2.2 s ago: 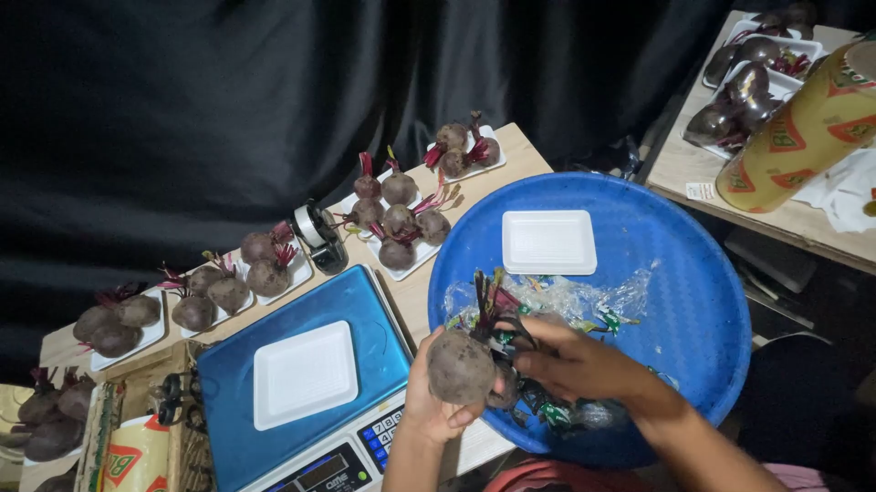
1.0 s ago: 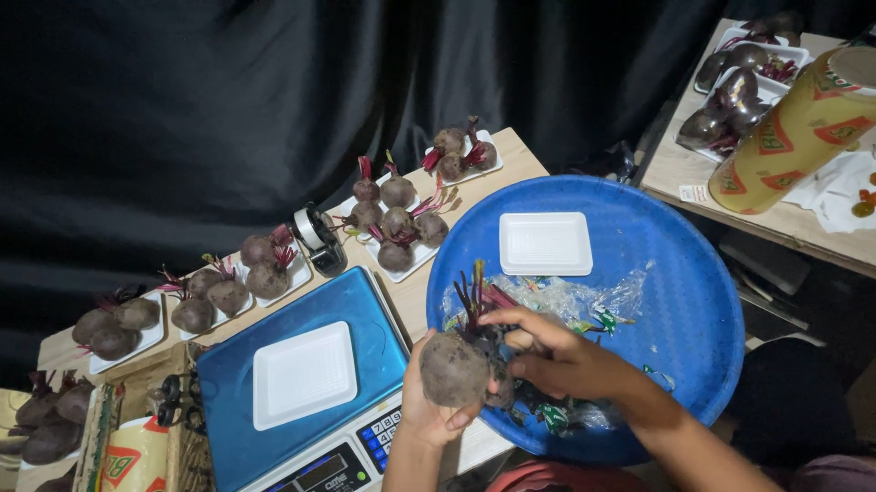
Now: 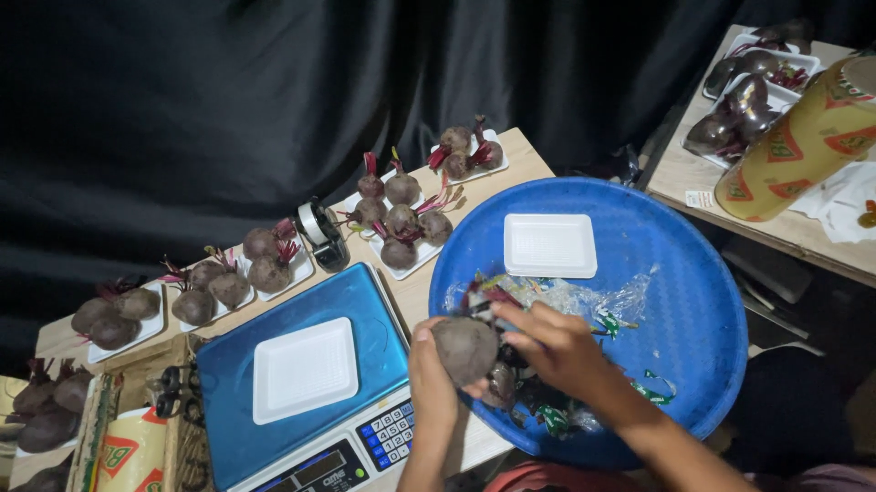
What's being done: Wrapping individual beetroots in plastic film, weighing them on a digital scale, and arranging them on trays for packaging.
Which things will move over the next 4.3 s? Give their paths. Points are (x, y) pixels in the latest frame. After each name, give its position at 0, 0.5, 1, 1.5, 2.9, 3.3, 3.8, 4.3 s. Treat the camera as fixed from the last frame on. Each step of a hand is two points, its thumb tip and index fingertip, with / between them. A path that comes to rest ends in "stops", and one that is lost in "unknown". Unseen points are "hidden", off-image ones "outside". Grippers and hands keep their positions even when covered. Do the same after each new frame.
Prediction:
large beetroot with short stems: (464, 350) (462, 349) (462, 353) (472, 357) (456, 340) (456, 339) (450, 332) (461, 340)
knife with dark teal handle: (500, 323) (550, 355) (575, 337) (509, 347) (505, 342) (501, 343) (498, 322) (542, 366)
left hand: (420, 333)/(450, 326) (456, 342)/(445, 322) (479, 358)/(472, 317) (477, 339)/(474, 316) (476, 334)/(473, 318) (474, 336)/(476, 320) (482, 329)/(479, 315) (458, 321)/(452, 312)
right hand: (512, 337)/(497, 306) (539, 328)/(517, 317) (568, 319)/(531, 307) (516, 370)/(490, 326) (497, 354)/(484, 324) (487, 350)/(477, 318) (487, 323)/(476, 307) (517, 323)/(499, 294)

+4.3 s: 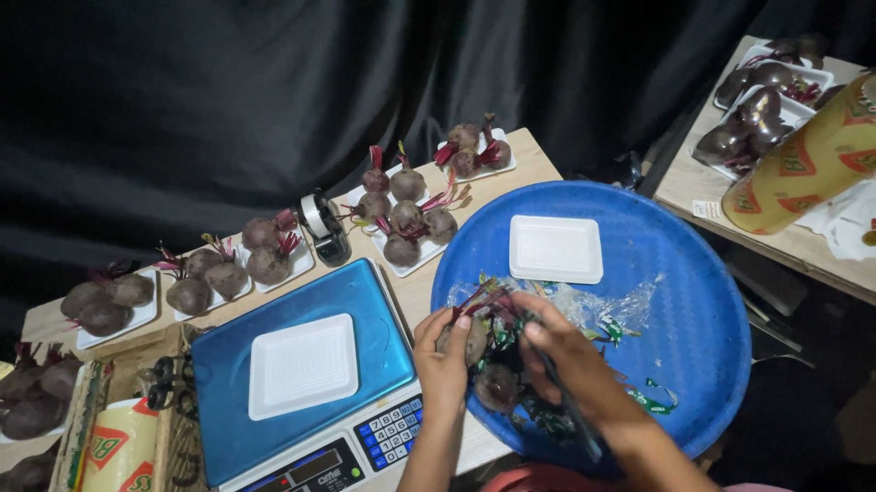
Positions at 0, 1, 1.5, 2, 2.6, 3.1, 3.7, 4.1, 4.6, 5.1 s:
large beetroot with short stems: (465, 339) (483, 354) (486, 357) (451, 365) (378, 352) (299, 368) (272, 374) (238, 383) stops
knife with dark teal handle: (550, 369) (539, 307) (581, 352) (508, 357) (558, 320) (592, 324) (565, 328) (577, 331) (606, 350) (552, 368)
white foam tray: (304, 366) (304, 366) (304, 366) (304, 366) (304, 366) (304, 366) (296, 361) (277, 374) stops
strip of green tape: hidden hidden hidden hidden hidden (503, 359) (503, 359) (498, 357) (491, 353) (484, 350)
left hand: (463, 319)/(456, 310) (485, 331)/(478, 320) (469, 339)/(499, 330) (433, 333)/(470, 343) (356, 357)/(378, 325) (332, 371)/(278, 353) (310, 369)/(242, 364) (353, 357)/(306, 340) (518, 386)/(468, 370) (505, 398)/(478, 348)
right hand: (528, 325)/(508, 295) (528, 311)/(520, 307) (567, 313)/(557, 295) (518, 374)/(482, 334) (543, 321)/(543, 301) (580, 325)/(580, 306) (556, 334)/(556, 312) (567, 334)/(563, 303) (593, 353)/(598, 323) (542, 370)/(516, 344)

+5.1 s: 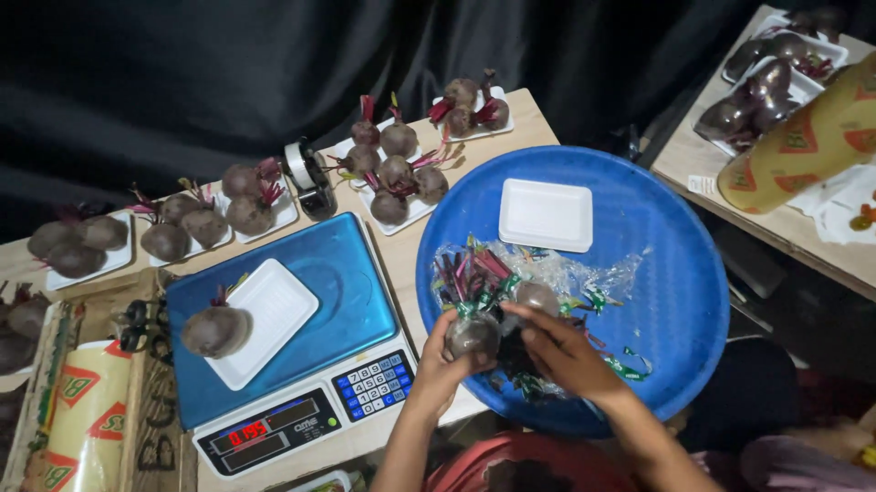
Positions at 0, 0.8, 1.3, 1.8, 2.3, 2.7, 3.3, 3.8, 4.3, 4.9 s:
beetroot with long red stems: (474, 338) (471, 315) (482, 322) (458, 334) (460, 370) (444, 312) (460, 285) (415, 266) (435, 278) (446, 280)
piece of clear plastic film: (474, 335) (471, 314) (482, 318) (459, 330) (461, 366) (448, 310) (462, 280) (423, 260) (440, 272) (449, 273)
strip of green tape: (468, 312) (477, 293) (488, 291) (475, 297) (485, 323) (485, 306) (516, 270) hidden hidden hidden
left hand: (486, 358)/(462, 310) (494, 341)/(466, 285) (502, 336)/(478, 291) (430, 317)/(496, 315) (438, 351)/(478, 365) (436, 286)/(456, 284) (448, 286)/(442, 259) (398, 258)/(392, 247) (454, 278)/(421, 253) (454, 279)/(429, 257)
right hand: (525, 332)/(501, 306) (491, 311)/(494, 289) (522, 288)/(510, 289) (510, 311)/(502, 283) (482, 299)/(476, 300) (504, 297)/(500, 301) (544, 285)/(527, 276) (486, 334)/(483, 336) (465, 266)/(469, 261) (500, 243)/(496, 247)

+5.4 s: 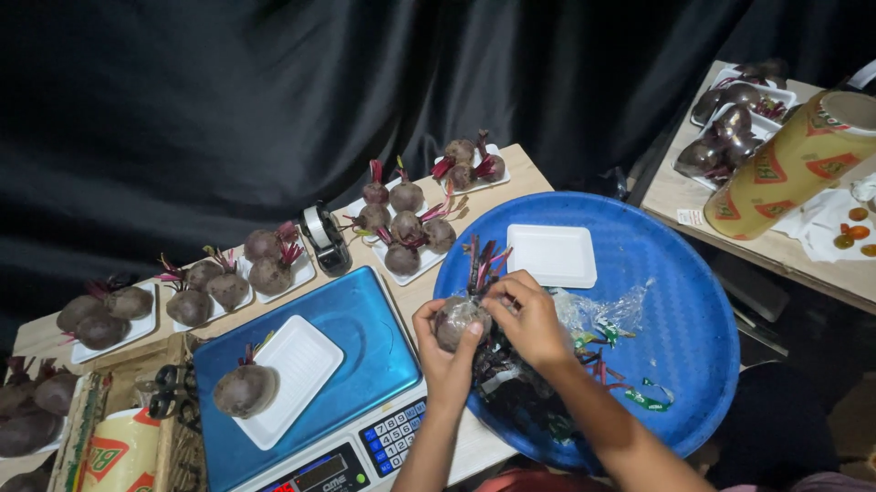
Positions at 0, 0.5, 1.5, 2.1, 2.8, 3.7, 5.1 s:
beetroot with long red stems: (461, 324) (463, 324) (448, 320) (447, 325) (444, 314) (479, 341) (507, 345)
piece of clear plastic film: (468, 316) (470, 316) (457, 316) (467, 316) (472, 301) (498, 359) hidden
left hand: (477, 325)/(445, 305) (478, 325)/(448, 303) (460, 325)/(434, 298) (423, 314)/(449, 295) (444, 328)/(450, 316) (448, 330)/(473, 313) (529, 368)/(503, 321)
right hand: (486, 300)/(487, 299) (502, 308)/(508, 312) (486, 309)/(487, 311) (493, 304)/(491, 315) (503, 281)/(503, 290) (508, 319)/(508, 326) (598, 398)/(592, 384)

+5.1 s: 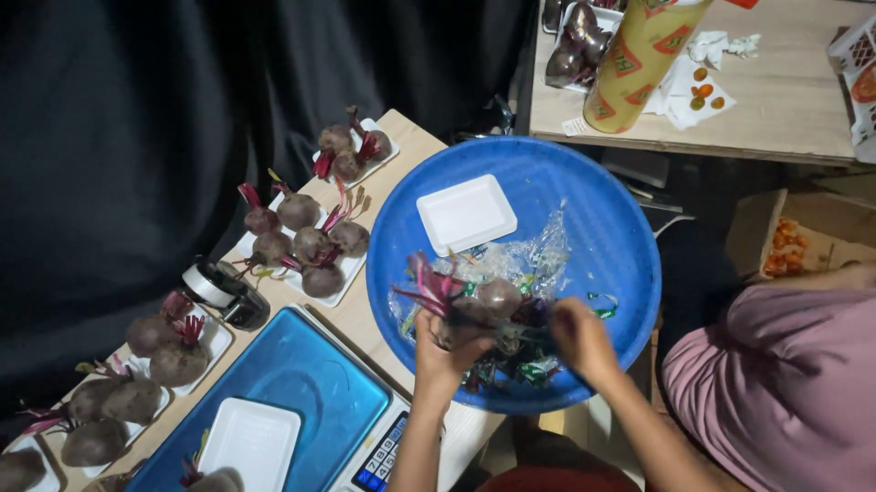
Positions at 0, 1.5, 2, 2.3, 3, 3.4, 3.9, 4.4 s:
beetroot with long red stems: (463, 325) (446, 329) (449, 327) (448, 321) (439, 319) (437, 321) (439, 322) (417, 312)
knife with dark teal handle: (538, 329) (490, 329) (493, 321) (472, 313) (473, 312) (475, 310) (474, 306) (487, 311)
left hand: (492, 339)/(449, 303) (475, 336)/(441, 292) (472, 338)/(449, 298) (480, 330)/(452, 288) (417, 298)/(445, 289) (413, 295)/(448, 290) (417, 298)/(442, 295) (372, 290)/(430, 285)
right hand: (559, 326)/(550, 316) (492, 341)/(465, 301) (487, 336)/(463, 301) (485, 327)/(460, 299) (485, 325)/(478, 255) (481, 321)/(468, 266) (477, 314)/(474, 258) (499, 337)/(468, 292)

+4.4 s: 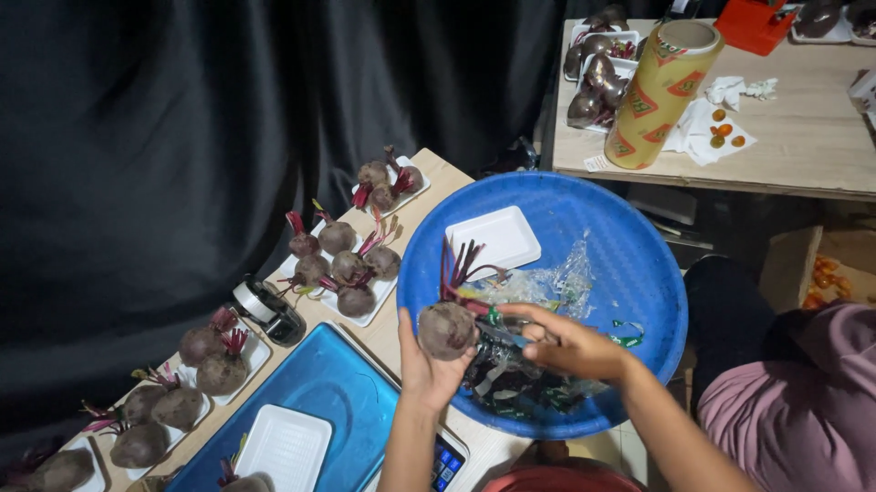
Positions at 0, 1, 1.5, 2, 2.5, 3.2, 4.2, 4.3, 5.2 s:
beetroot with long red stems: (446, 331) (458, 345) (460, 348) (458, 346) (461, 347) (458, 341) (461, 341) (461, 343) (458, 350)
knife with dark teal handle: (513, 328) (499, 332) (498, 329) (520, 331) (553, 323) (511, 337) (508, 330) (504, 335) (474, 349)
left hand: (405, 307)/(459, 306) (432, 315)/(480, 328) (434, 317)/(485, 333) (432, 326)/(454, 317) (434, 326)/(458, 318) (427, 321)/(450, 313) (441, 327)/(442, 310) (445, 322)/(442, 310) (466, 316)/(462, 308)
right hand: (525, 352)/(495, 311) (509, 339)/(494, 288) (498, 336)/(485, 291) (528, 345)/(498, 297) (538, 301)/(502, 274) (494, 325)/(470, 289) (507, 342)/(495, 310) (503, 350)/(486, 316) (485, 362)/(466, 313)

